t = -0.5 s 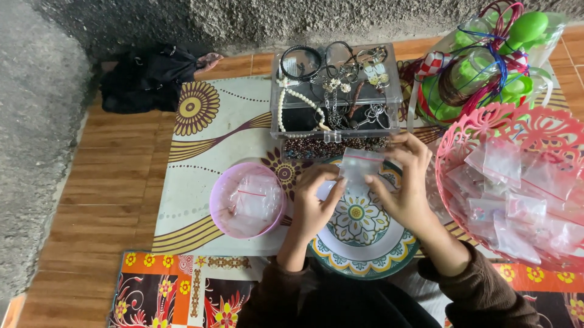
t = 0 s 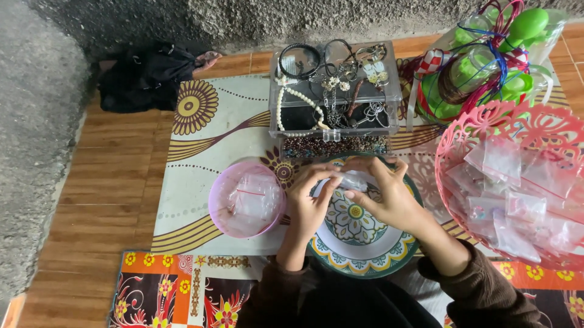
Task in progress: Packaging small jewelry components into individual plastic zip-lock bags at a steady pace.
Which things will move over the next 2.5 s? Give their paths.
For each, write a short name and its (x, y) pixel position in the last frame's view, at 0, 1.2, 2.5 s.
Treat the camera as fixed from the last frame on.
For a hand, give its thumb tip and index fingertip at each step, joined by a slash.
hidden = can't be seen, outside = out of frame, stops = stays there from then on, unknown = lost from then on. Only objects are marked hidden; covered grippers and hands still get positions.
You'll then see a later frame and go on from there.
right hand: (344, 193)/(350, 169) (359, 177)/(360, 171) (359, 183)/(362, 182)

